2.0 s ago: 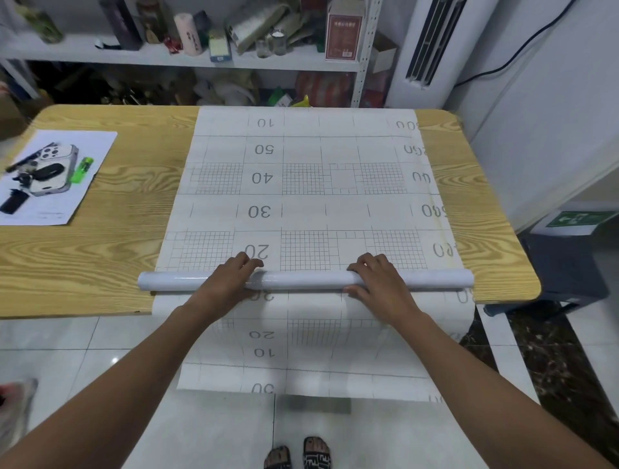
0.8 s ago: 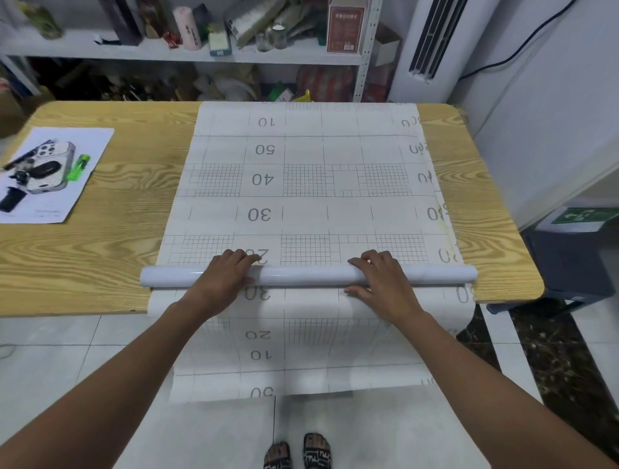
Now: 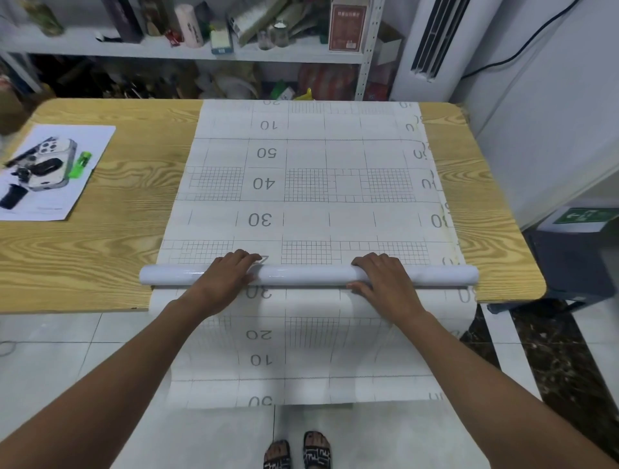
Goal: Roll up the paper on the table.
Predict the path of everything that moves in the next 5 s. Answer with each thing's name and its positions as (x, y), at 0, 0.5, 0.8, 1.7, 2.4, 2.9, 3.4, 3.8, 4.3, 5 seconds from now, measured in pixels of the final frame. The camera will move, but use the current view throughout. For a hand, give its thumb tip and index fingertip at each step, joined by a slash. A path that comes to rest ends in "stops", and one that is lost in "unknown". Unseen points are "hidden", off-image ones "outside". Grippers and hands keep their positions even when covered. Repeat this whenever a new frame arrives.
left hand: (250, 276)/(258, 256) (260, 294)/(264, 265) (260, 289)/(266, 264) (261, 275)/(262, 265) (256, 288)/(266, 266) (255, 279)/(266, 261) (257, 276)/(268, 262) (253, 276)/(263, 253) (254, 271)/(263, 256) (262, 293)/(265, 263)

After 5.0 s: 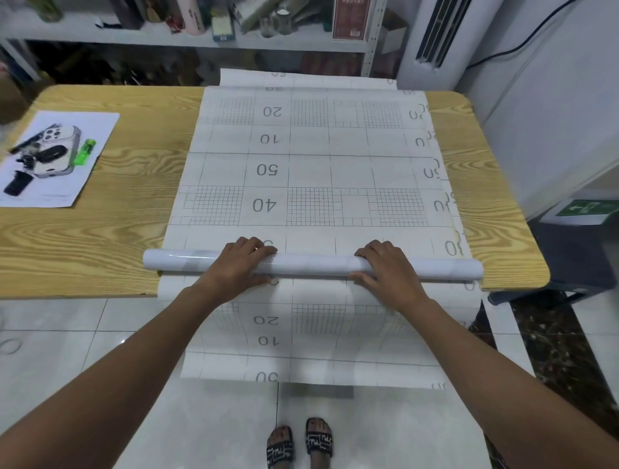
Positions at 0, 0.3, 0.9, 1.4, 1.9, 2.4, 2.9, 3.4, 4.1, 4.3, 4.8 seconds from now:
left hand: (269, 280)/(272, 250) (272, 280)/(276, 253) (272, 272)/(276, 248) (270, 266)/(273, 254) (274, 272)/(276, 245) (269, 285)/(273, 253) (268, 279)/(270, 254) (268, 277)/(270, 247) (271, 267)/(268, 247) (276, 283)/(270, 249) (266, 285)/(267, 256)

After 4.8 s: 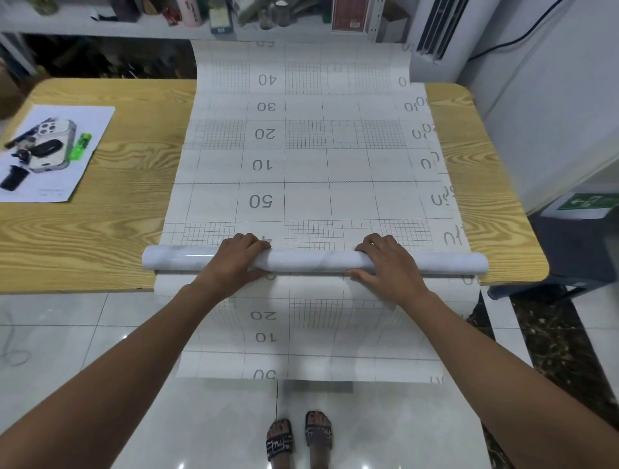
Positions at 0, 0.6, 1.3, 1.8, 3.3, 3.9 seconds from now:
left hand: (264, 279)/(264, 251) (262, 273)/(265, 248) (261, 270)/(261, 249) (259, 266)/(259, 250) (260, 278)/(258, 254) (260, 276)/(258, 255)

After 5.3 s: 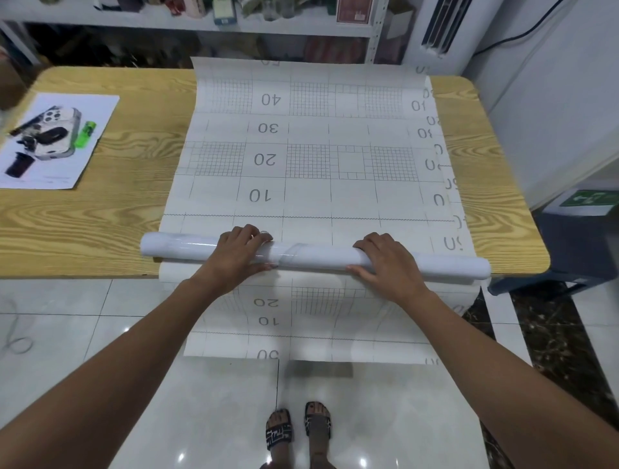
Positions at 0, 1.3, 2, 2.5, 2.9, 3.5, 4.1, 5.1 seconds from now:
left hand: (268, 269)/(266, 243) (264, 258)/(265, 240) (261, 253)/(261, 243) (262, 244)/(267, 241) (272, 256)/(267, 243) (263, 274)/(265, 248) (261, 272)/(267, 243) (265, 251)/(267, 232)

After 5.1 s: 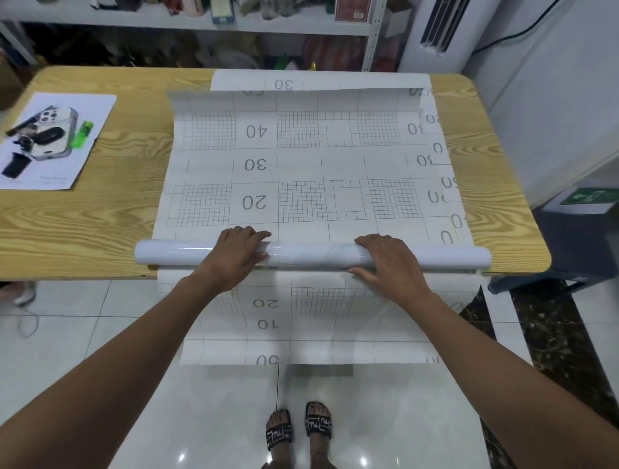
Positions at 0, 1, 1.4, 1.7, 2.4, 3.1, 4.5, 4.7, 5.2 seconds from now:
left hand: (264, 251)/(266, 232) (271, 251)/(271, 237) (267, 269)/(268, 242) (260, 274)/(266, 244) (266, 262)/(268, 239) (270, 253)/(266, 239) (272, 262)/(270, 234) (272, 265)/(271, 238) (267, 266)/(267, 237)
right hand: (350, 271)/(359, 244) (350, 265)/(361, 249) (351, 263)/(363, 253) (353, 258)/(362, 255) (352, 260)/(360, 247) (351, 266)/(359, 244) (352, 255)/(357, 238) (352, 253)/(360, 243) (354, 249)/(359, 241)

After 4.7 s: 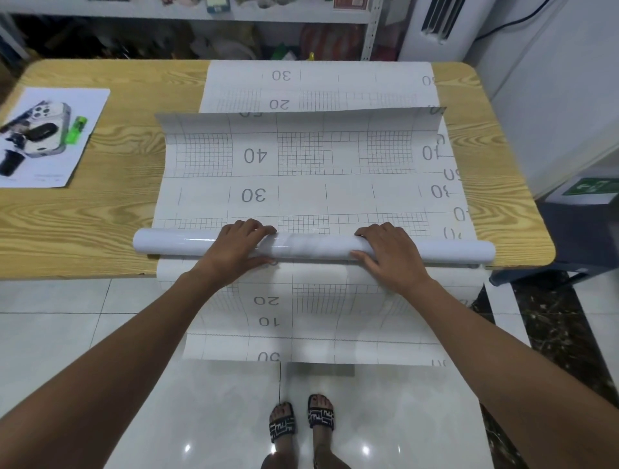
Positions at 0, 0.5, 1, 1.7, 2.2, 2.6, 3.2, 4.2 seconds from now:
left hand: (273, 262)/(271, 234) (267, 262)/(267, 233) (267, 255)/(266, 232) (266, 242)/(268, 223) (264, 236)/(268, 225) (276, 257)/(271, 232) (267, 263)/(272, 232) (265, 252)/(268, 231)

